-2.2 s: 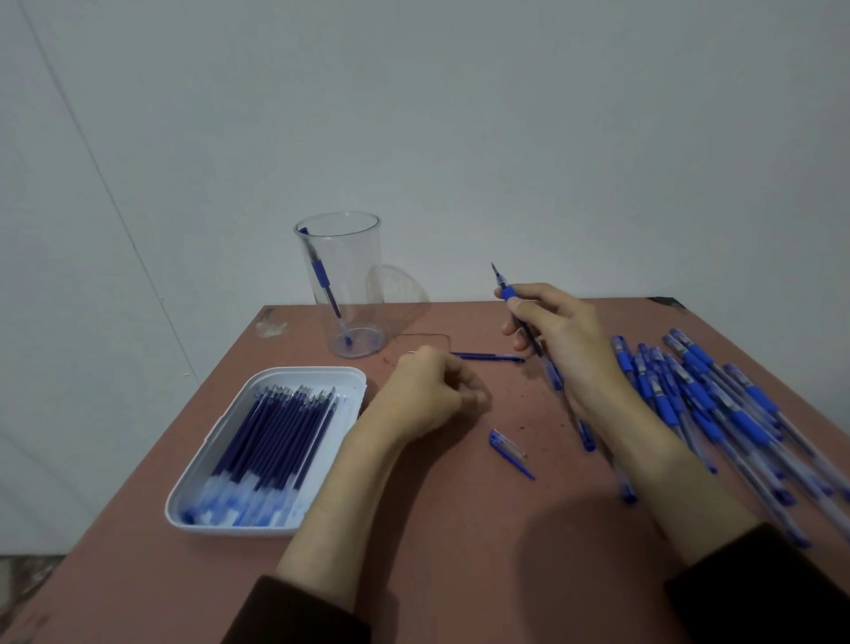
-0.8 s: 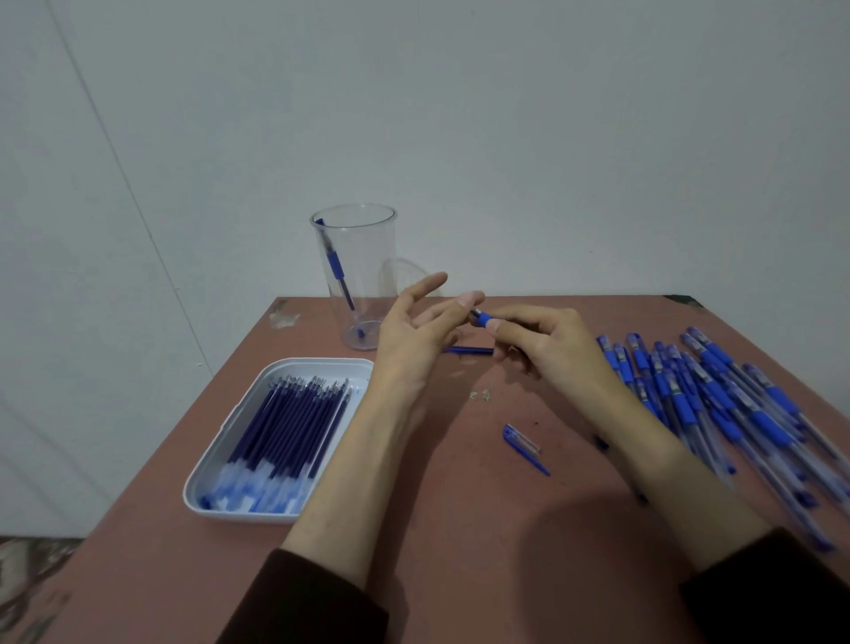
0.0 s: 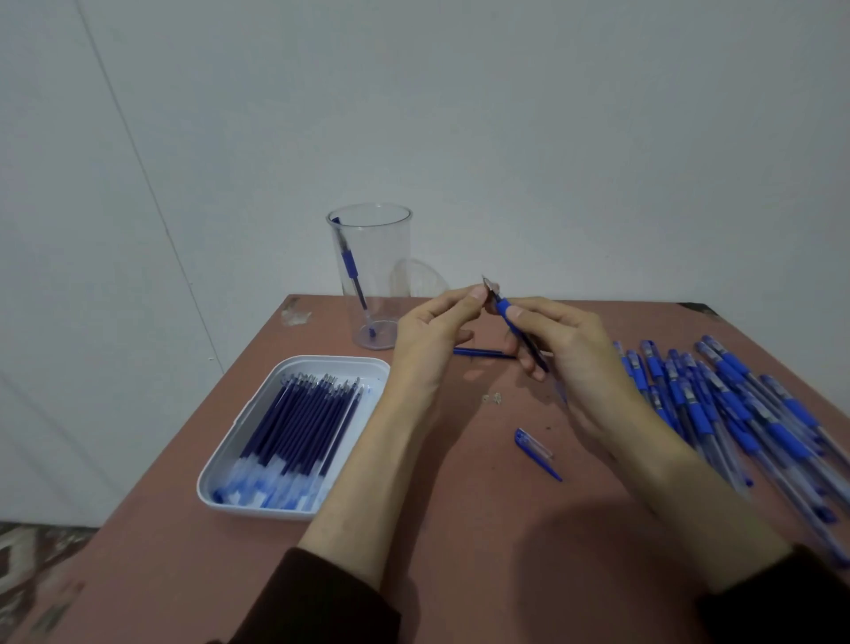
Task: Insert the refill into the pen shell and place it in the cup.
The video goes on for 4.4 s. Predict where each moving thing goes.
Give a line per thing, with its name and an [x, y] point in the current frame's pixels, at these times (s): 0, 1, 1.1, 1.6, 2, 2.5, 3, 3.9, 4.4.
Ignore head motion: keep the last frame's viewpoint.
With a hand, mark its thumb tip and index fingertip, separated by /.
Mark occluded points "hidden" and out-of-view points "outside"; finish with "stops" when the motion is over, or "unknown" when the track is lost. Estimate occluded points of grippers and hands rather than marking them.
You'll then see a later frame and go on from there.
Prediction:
blue-grip clear pen shell: [531, 349] [534, 358] [560, 357] [581, 357] [583, 334] [561, 343] [559, 347] [358, 158] [353, 270]
silver pen tip cone: [489, 288] [494, 292] [521, 288] [546, 283] [517, 324] [495, 340] hidden hidden hidden
clear pen cap with blue clip: [537, 451] [537, 451] [537, 451] [516, 395] [481, 334] [488, 342] [490, 341] [360, 111] [374, 158]
left hand: [485, 290]/[498, 290] [501, 301]/[514, 300] [518, 347]/[520, 338] [525, 406]/[522, 392] [487, 342]/[483, 329] [495, 350]/[494, 337] [501, 347]/[501, 331] [400, 255]/[332, 216] [398, 254]/[345, 216]
right hand: [510, 310]/[487, 304] [502, 315]/[499, 325] [524, 308]/[527, 316] [545, 305]/[552, 305] [539, 334]/[530, 327] [522, 341]/[500, 333] [516, 338]/[499, 332] [360, 141]/[355, 126] [359, 207]/[334, 213]

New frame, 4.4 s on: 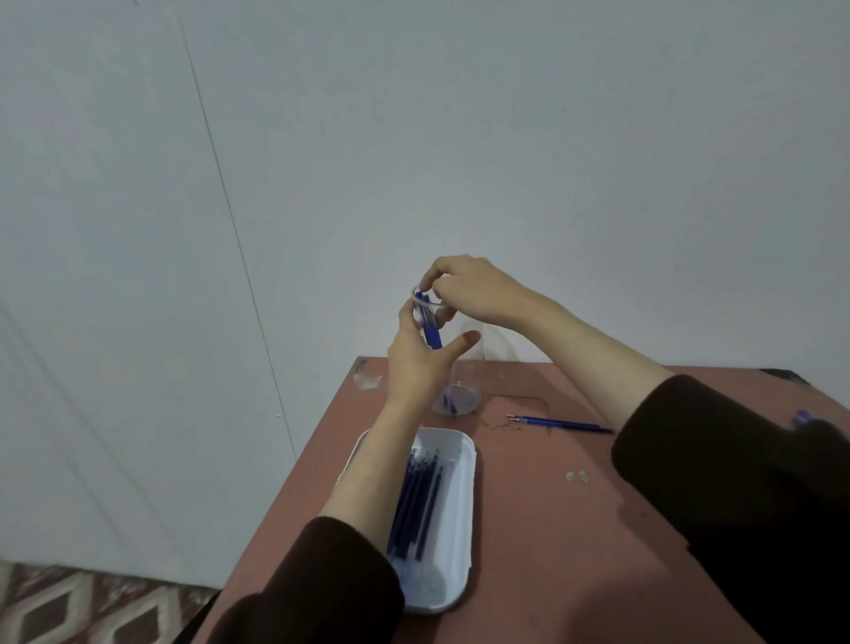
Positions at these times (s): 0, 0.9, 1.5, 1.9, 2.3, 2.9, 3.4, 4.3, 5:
blue-grip clear pen shell: [437, 345] [460, 348] stops
clear pen cap with blue clip: [456, 242] [469, 302] stops
blue-grip clear pen shell: hidden hidden [716, 510] [645, 410] [652, 437] [657, 441] [678, 438] [632, 461] [648, 439]
clear pen cap with blue clip: hidden hidden [679, 436] [586, 366] [585, 419] [591, 427] [641, 535] stops
silver pen tip cone: hidden hidden hidden hidden hidden hidden [609, 396] [578, 409] [576, 410]
left hand: [478, 329]/[424, 292] [525, 357]/[519, 340] [634, 444]/[642, 448] [561, 408]/[556, 357] [564, 413]/[578, 392] [574, 416]/[576, 407] [635, 509]/[630, 505] [598, 388]/[579, 399] [585, 414]/[584, 393]
right hand: [444, 287]/[418, 291] [581, 336]/[550, 327] [688, 445]/[718, 448] [618, 402]/[596, 382] [590, 421]/[580, 409] [591, 432]/[584, 410] [622, 411]/[615, 406] [580, 416]/[567, 428] [590, 425]/[586, 417]

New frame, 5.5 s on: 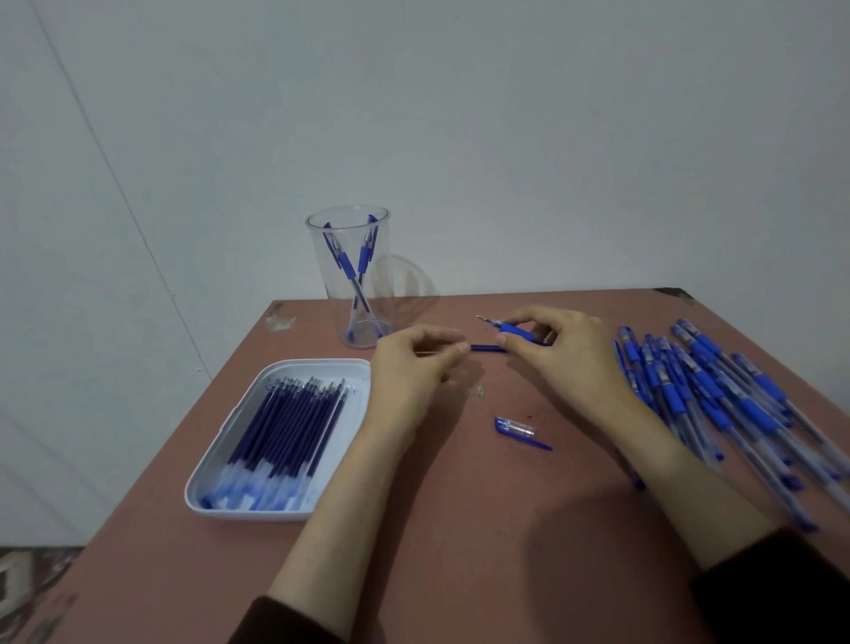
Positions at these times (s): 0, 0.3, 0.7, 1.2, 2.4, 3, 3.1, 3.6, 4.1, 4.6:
blue-grip clear pen shell: [546, 344] [551, 343] [544, 345] [546, 344] [515, 346] [508, 347] [500, 353] [508, 360] [535, 354] [535, 345]
silver pen tip cone: [478, 371] [485, 396] stops
blue ink refill: [487, 321] [493, 319] [485, 320] [480, 334] [442, 344] stops
blue ink refill: hidden hidden hidden hidden hidden hidden hidden [338, 419] [403, 326] [412, 306]
left hand: [466, 344]/[467, 336] [484, 403]/[496, 377] [493, 367]/[487, 349] [447, 325]/[450, 325] [386, 308]/[371, 287] [393, 308]/[381, 268] [400, 316]/[394, 275] [332, 397]/[317, 404] [400, 294]/[391, 273] [388, 291]/[383, 282]
right hand: [498, 332]/[497, 326] [504, 328]/[506, 320] [498, 335]/[495, 327] [497, 348]/[492, 337] [474, 342]/[473, 345] [464, 340]/[460, 337] [449, 345]/[450, 345] [462, 353]/[456, 356] [477, 348]/[482, 343] [491, 338]/[485, 338]

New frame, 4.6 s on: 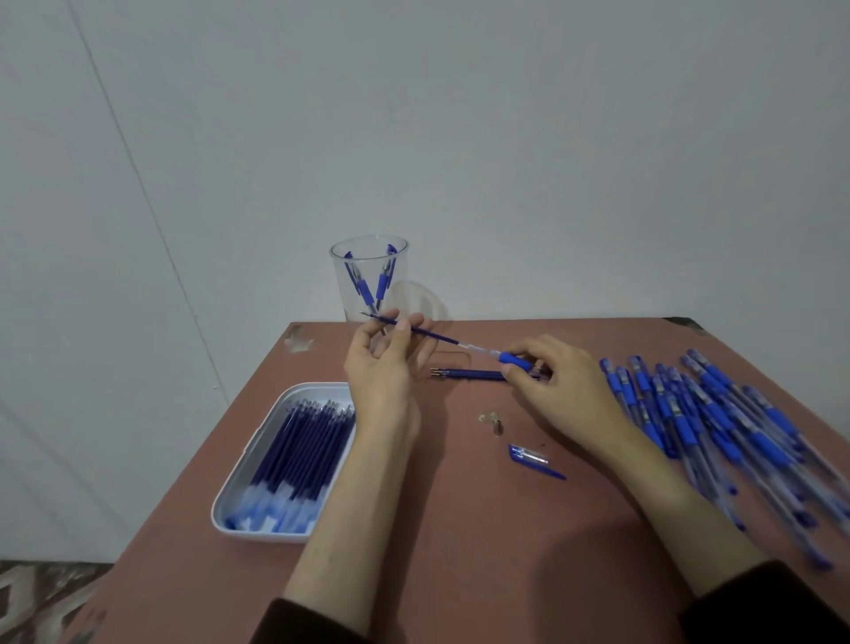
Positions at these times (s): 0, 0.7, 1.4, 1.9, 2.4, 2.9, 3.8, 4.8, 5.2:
blue-grip clear pen shell: [549, 374] [553, 370] [544, 373] [548, 374] [564, 371] [554, 370] [539, 372] [518, 382] [519, 383]
silver pen tip cone: [498, 426] [498, 426] [498, 426] [498, 426] [504, 432] [472, 350] [482, 348] [479, 333] [476, 331]
blue ink refill: [430, 335] [437, 336] [471, 349] [537, 368] hidden hidden hidden hidden hidden
left hand: [407, 319]/[403, 312] [409, 323]/[404, 317] [449, 337]/[448, 330] [490, 399]/[494, 379] [507, 432]/[516, 418] [475, 355]/[478, 349] [484, 341]/[491, 344] [486, 316]/[494, 331] [487, 319]/[496, 333]
right hand: [505, 366]/[499, 366] [510, 364]/[500, 359] [499, 367]/[489, 355] [507, 358]/[500, 348] [528, 334]/[515, 332] [514, 350]/[502, 347] [498, 356]/[481, 353] [492, 345]/[488, 354] [491, 346]/[488, 352]

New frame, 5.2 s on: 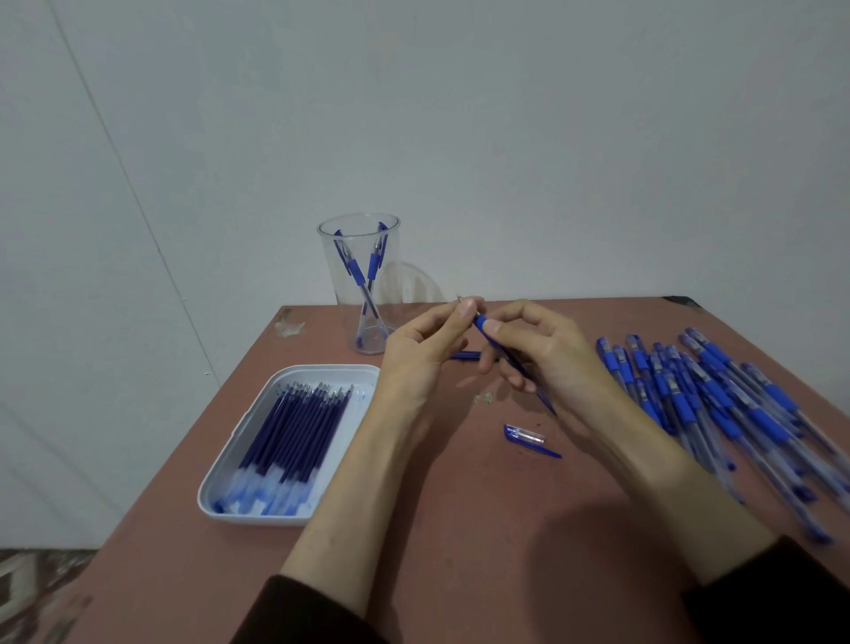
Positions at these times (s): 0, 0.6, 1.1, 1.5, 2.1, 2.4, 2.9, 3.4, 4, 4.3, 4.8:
blue-grip clear pen shell: [514, 361] [537, 358] [569, 354] [559, 330] [546, 344] [546, 346] [541, 347] [485, 287] [368, 224] [354, 269] [344, 287]
clear pen cap with blue clip: [530, 440] [530, 440] [503, 403] [464, 351] [470, 356] [475, 357] [468, 355] [426, 274] [347, 171] [351, 223] [336, 238]
silver pen tip cone: [469, 308] [494, 302] [521, 299] [494, 337] [488, 352] hidden hidden hidden hidden hidden hidden
left hand: [480, 295]/[490, 310] [497, 342]/[493, 328] [520, 409]/[515, 400] [473, 353]/[472, 342] [483, 359]/[482, 349] [490, 363]/[487, 351] [484, 359]/[484, 348] [391, 258]/[365, 222] [384, 266]/[329, 235] stops
right hand: [485, 323]/[482, 330] [508, 319]/[510, 328] [534, 313]/[529, 311] [525, 337]/[505, 333] [516, 344]/[488, 335] [507, 354]/[489, 341] [498, 349]/[505, 333] [464, 284]/[438, 272] [361, 210]/[347, 177] [335, 218]/[364, 241] [348, 201]/[366, 236]

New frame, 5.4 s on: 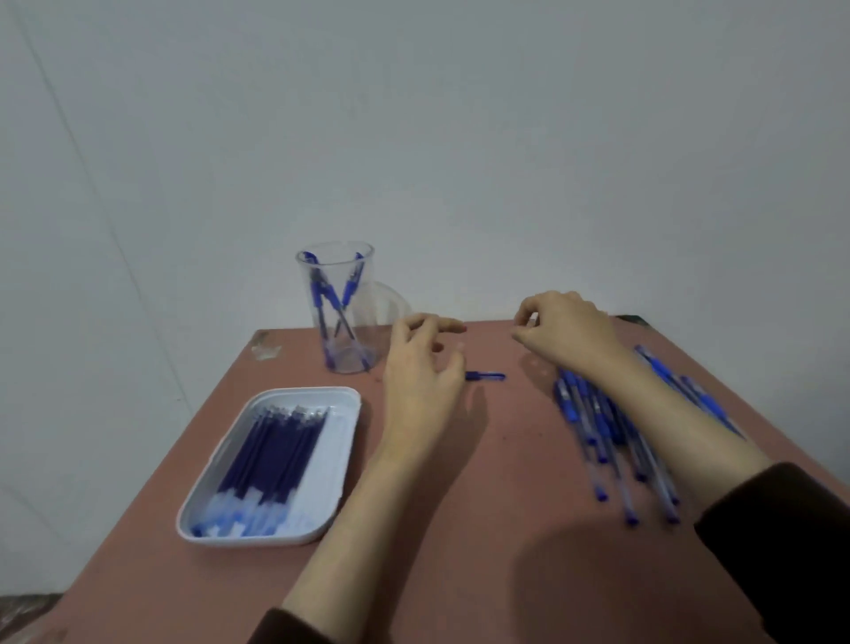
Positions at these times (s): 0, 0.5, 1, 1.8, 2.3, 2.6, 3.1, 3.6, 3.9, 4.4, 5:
blue-grip clear pen shell: hidden [577, 439] [498, 370] [541, 378] [519, 368] [487, 392] [481, 388] [490, 374] [495, 375] [527, 360] [508, 369]
clear pen cap with blue clip: hidden hidden [444, 360] [441, 371] [502, 461] stops
silver pen tip cone: hidden hidden hidden [483, 363] [471, 328] [446, 340] [433, 347] [441, 339] [433, 351] [451, 385] [470, 424]
left hand: [457, 348]/[468, 329] [478, 376]/[495, 359] [419, 352]/[427, 330] [442, 366]/[448, 358] [501, 419]/[498, 409] [448, 342]/[470, 335] [444, 337]/[444, 337] [440, 346]/[436, 319] [439, 345]/[438, 334] [461, 399]/[471, 376] [458, 354]/[461, 349]
right hand: [520, 325]/[512, 329] [553, 389]/[575, 384] [442, 359]/[437, 358] [488, 377]/[483, 364] [482, 343]/[475, 334] [462, 354]/[461, 390] [441, 358]/[430, 358] [454, 352]/[447, 352] [446, 367]/[445, 361] [485, 346]/[487, 341] [461, 363]/[460, 356]

